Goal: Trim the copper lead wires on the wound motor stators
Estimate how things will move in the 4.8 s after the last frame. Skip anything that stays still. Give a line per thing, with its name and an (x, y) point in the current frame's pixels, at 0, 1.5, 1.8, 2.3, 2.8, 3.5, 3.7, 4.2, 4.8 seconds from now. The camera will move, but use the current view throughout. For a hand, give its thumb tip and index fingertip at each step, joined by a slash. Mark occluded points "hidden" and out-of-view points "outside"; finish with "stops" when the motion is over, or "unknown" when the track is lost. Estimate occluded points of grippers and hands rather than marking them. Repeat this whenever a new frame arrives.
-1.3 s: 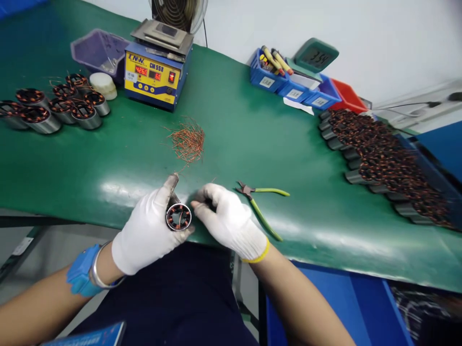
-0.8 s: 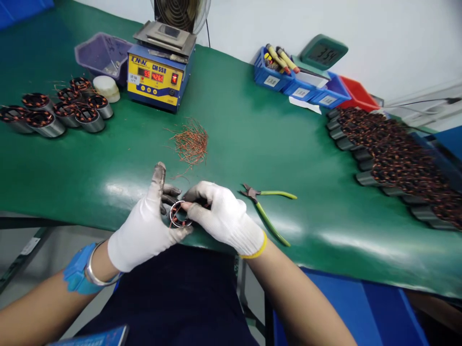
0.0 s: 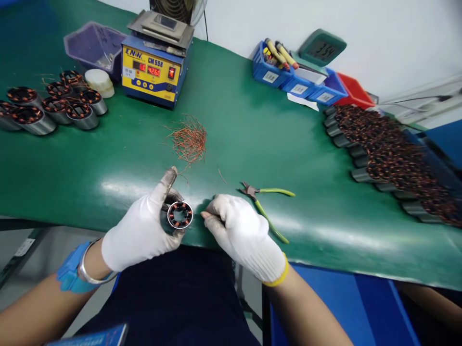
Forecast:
steel stator with copper windings: (178, 215) (190, 220) (187, 221) (205, 235) (212, 235) (177, 217) (170, 214) (169, 194) (169, 192)
green-handled wire cutters: (261, 200) (261, 200) (261, 200) (261, 200) (261, 200) (261, 200) (261, 200) (263, 204) (267, 189)
left hand: (182, 221)/(178, 166) (195, 224)/(194, 224) (184, 230)/(196, 201) (187, 249)/(208, 229) (203, 247)/(218, 228) unknown
right hand: (210, 211)/(215, 220) (199, 234)/(202, 231) (202, 226)/(210, 240) (218, 248)/(217, 265) (231, 248)/(228, 265) (205, 244)/(217, 259) (232, 210)/(232, 223) (273, 229)/(273, 191) (253, 214)/(248, 184)

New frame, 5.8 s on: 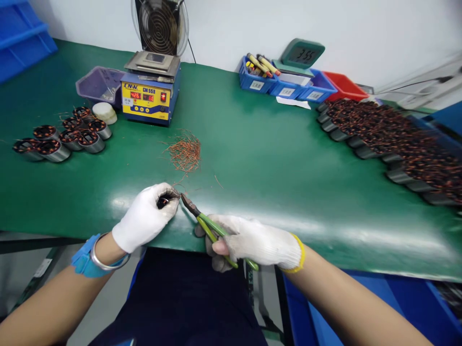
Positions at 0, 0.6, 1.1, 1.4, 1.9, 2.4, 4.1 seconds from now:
steel stator with copper windings: (165, 201) (156, 219) (186, 223) (203, 215) (209, 215) (212, 215) (212, 215)
green-handled wire cutters: (207, 224) (194, 221) (199, 195) (225, 198) (233, 198) (236, 198) (243, 202)
left hand: (177, 199)/(178, 202) (173, 223)/(152, 191) (189, 227)/(192, 208) (173, 218)/(170, 216) (189, 209)/(183, 203) (200, 212)/(192, 210) (194, 190)/(183, 201)
right hand: (210, 251)/(202, 236) (201, 244)/(202, 236) (191, 224)/(192, 204) (209, 222)/(211, 198) (214, 224)/(215, 199) (216, 222)/(218, 198) (221, 223)/(219, 203)

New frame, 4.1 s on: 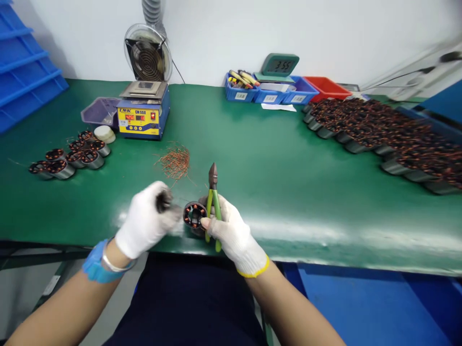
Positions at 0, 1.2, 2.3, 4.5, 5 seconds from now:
steel stator with copper windings: (195, 215) (167, 218) (167, 218) hidden hidden
green-handled wire cutters: (213, 199) (212, 215) (204, 202) (293, 189) (271, 201)
left hand: (174, 192)/(166, 203) (169, 206)/(171, 181) (168, 207)/(177, 182) unknown
right hand: (201, 221)/(203, 204) (226, 233)/(211, 206) (212, 209)/(200, 200) (292, 202)/(304, 182) (262, 203)/(269, 196)

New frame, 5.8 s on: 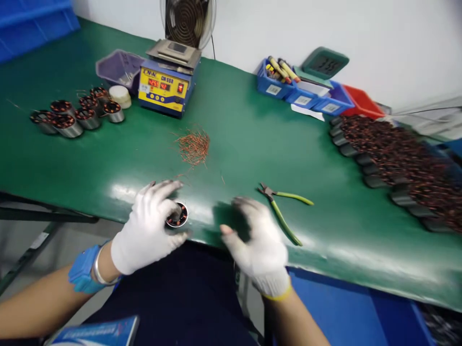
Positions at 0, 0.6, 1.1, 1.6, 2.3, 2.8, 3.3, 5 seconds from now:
steel stator with copper windings: (176, 215) (179, 212) (177, 209) (176, 208) (178, 209) (184, 210) (190, 214) (210, 227)
left hand: (184, 231)/(179, 212) (188, 222)/(178, 169) (187, 220)/(175, 164) (186, 218)/(183, 167) (184, 216)/(187, 178) (186, 216)/(194, 198) (187, 214)/(196, 213) (203, 246)/(212, 232)
right hand: (228, 224)/(238, 203) (204, 201)/(204, 205) (180, 203)/(182, 196) (188, 205)/(188, 210) (210, 215)/(210, 212) (196, 217)/(193, 215) (217, 216)/(213, 220) (225, 237)/(228, 258)

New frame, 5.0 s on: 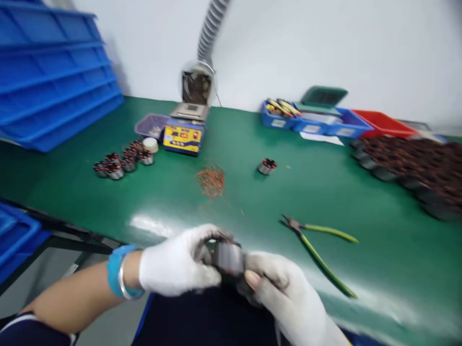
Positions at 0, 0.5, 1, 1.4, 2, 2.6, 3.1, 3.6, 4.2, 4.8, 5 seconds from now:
green-handled wire cutters: (308, 238) (308, 238) (308, 238) (308, 238) (311, 244) (240, 251) (232, 251) (232, 241) (244, 235) stops
steel stator with copper windings: (229, 258) (223, 254) (217, 250) (200, 245) (197, 225) (195, 221) (195, 221) (188, 231) (227, 243) stops

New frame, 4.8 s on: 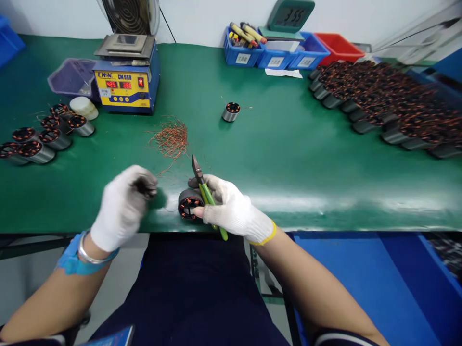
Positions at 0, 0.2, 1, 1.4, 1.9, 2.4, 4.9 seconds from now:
green-handled wire cutters: (205, 191) (208, 191) (203, 195) (205, 192) (194, 202) (191, 195) (179, 204)
steel stator with copper windings: (191, 204) (192, 203) (189, 204) (186, 192) (170, 202) (186, 206) (169, 204)
right hand: (191, 213)/(188, 185) (191, 208)/(191, 184) (183, 199)/(190, 185) (188, 190)/(193, 185) (180, 207)/(184, 193) (180, 217)/(185, 190) (160, 208)/(165, 200)

